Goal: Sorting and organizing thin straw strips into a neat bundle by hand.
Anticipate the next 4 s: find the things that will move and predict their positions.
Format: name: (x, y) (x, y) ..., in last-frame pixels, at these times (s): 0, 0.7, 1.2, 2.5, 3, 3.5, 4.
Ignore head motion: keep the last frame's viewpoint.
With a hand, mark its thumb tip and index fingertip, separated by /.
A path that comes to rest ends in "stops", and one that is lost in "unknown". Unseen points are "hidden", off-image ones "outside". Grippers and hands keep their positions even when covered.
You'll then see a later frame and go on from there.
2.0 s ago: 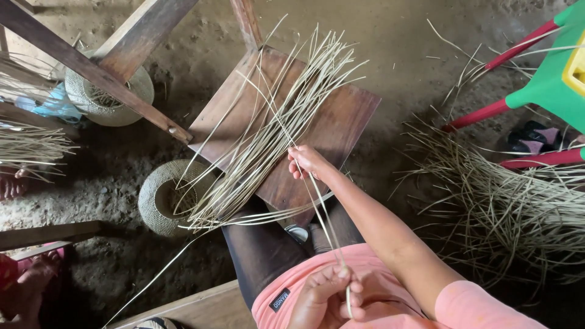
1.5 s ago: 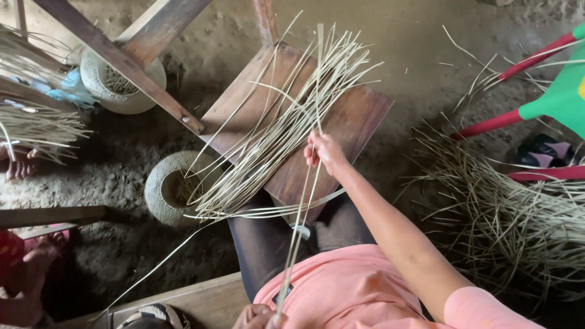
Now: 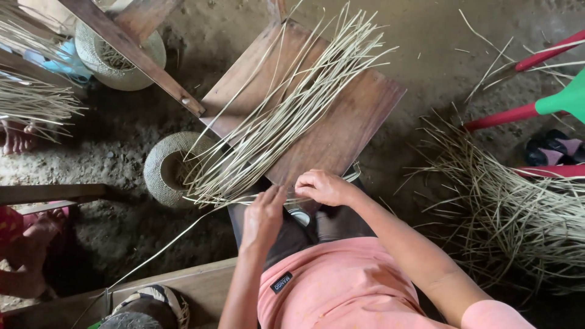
thin pale straw strip: (285, 200) (310, 205) (321, 140) (321, 146) (318, 147) (361, 125) (339, 105)
left hand: (278, 199)/(282, 190) (342, 245)/(342, 240) (362, 267)/(355, 259) (408, 280)/(407, 279) (405, 279)/(403, 285) (369, 281)/(364, 271) (229, 215)/(227, 207)
right hand: (296, 191)/(301, 193) (301, 220)/(310, 233) (313, 114)/(310, 129) (307, 124)/(304, 138) (304, 122)/(303, 137) (363, 69)/(351, 86) (356, 63)/(346, 75)

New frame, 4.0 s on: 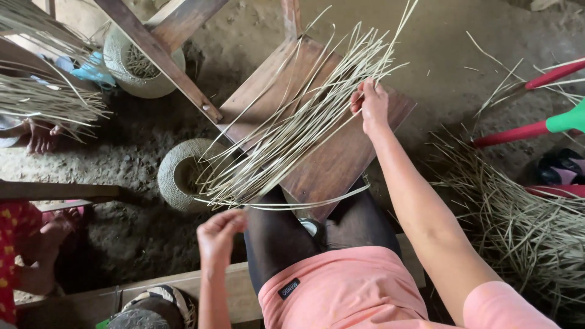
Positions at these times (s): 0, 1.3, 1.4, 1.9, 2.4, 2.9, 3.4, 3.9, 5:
thin pale straw strip: hidden (304, 188) (296, 184) (324, 194) (343, 171) (326, 144) (332, 143) (329, 142) (307, 164)
left hand: (243, 219)/(241, 211) (298, 198)/(299, 190) (292, 199)/(289, 190) (338, 215)/(333, 225) (347, 250)/(348, 251) (379, 287)/(377, 268) (398, 286)/(395, 282) (379, 259)/(377, 278) (311, 292)/(315, 295)
right hand: (369, 78)/(359, 89) (313, 182)/(315, 183) (318, 181)/(323, 185) (315, 182)/(316, 188) (333, 157)/(330, 175) (323, 145)/(320, 156) (328, 142)/(324, 153) (320, 129)/(316, 139) (303, 136)/(298, 145)

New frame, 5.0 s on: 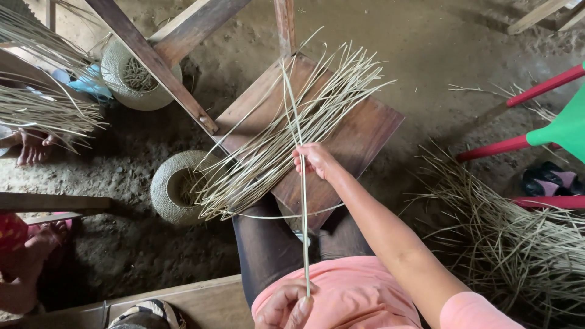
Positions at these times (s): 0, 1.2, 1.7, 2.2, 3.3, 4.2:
thin pale straw strip: (283, 217) (283, 217) (296, 215) (312, 216) (350, 149) (328, 160)
left hand: (307, 298)/(311, 301) (232, 212)/(231, 203) (295, 222)/(294, 216) (337, 241)/(333, 244) (321, 236)/(326, 240) (309, 248)/(309, 248)
right hand: (298, 147)/(293, 156) (295, 199)/(294, 193) (307, 211)/(307, 221) (307, 212)/(308, 220) (328, 191)/(321, 202) (298, 223)/(300, 232)

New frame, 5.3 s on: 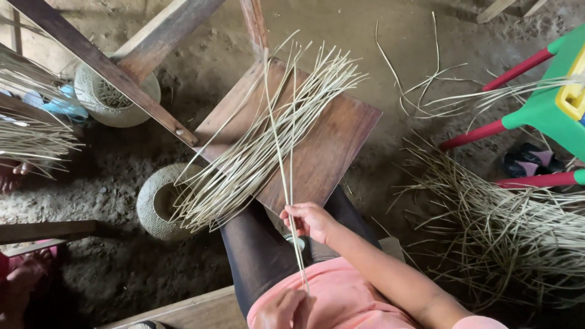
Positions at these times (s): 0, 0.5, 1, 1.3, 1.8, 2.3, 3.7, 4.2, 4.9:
thin pale straw strip: (287, 187) (283, 201) (301, 164) (305, 137) (291, 119) hidden (257, 140) (245, 135) (241, 136)
right hand: (285, 209)/(283, 218) (279, 211)/(279, 219) (310, 134)/(303, 145) (309, 120)/(304, 130) (306, 99)/(301, 107) (293, 144)/(292, 144) (244, 199)/(248, 206) (251, 188)/(260, 188) (299, 120)/(300, 125)

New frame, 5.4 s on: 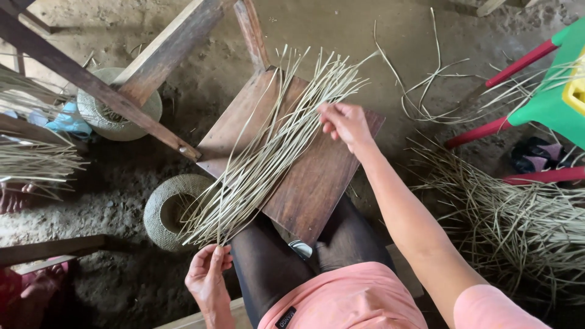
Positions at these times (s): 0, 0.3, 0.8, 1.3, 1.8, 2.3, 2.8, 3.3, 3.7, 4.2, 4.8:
thin pale straw strip: (233, 157) (270, 151) (277, 149) (211, 250) (141, 245) (120, 243) (88, 250) (35, 262) (33, 217) (86, 178) (124, 149)
left hand: (219, 248)/(217, 245) (258, 237)/(258, 236) (261, 256)/(263, 250) outside outside outside unknown
right hand: (321, 107)/(320, 120) (264, 231)/(257, 226) (260, 235)/(260, 240) (289, 137)/(284, 138) (295, 182)/(289, 183) (300, 191)/(295, 193) (305, 190)/(301, 190) (299, 199)/(294, 202) (297, 200)/(293, 202) stops

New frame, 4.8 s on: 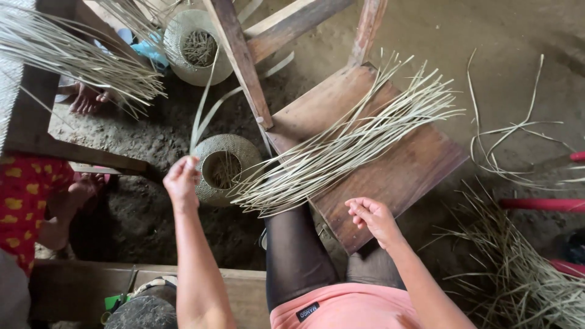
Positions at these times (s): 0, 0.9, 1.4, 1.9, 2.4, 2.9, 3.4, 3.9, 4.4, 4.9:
thin pale straw strip: (210, 96) (86, 77) hidden hidden hidden hidden hidden hidden hidden hidden
long pale straw strip: hidden hidden (157, 99) (191, 138) (250, 196) (303, 195) (401, 201) (415, 204) (466, 218) (412, 199)
left hand: (194, 158)/(193, 158) (138, 93)/(141, 96) (283, 164)/(293, 164) (345, 216)/(346, 199) (271, 222)/(290, 206) (367, 240)/(369, 246) (398, 308)/(401, 298) outside/(414, 319) (381, 279)/(390, 280) (357, 275)/(364, 277)
right hand: (352, 203)/(348, 202) (348, 202)/(341, 204) (337, 177)/(327, 177) (350, 215)/(350, 219) (478, 175)/(471, 175) (369, 220)/(360, 238) (397, 185)/(392, 199) (414, 170)/(408, 178) (549, 133)/(517, 141) (482, 120)/(455, 135)

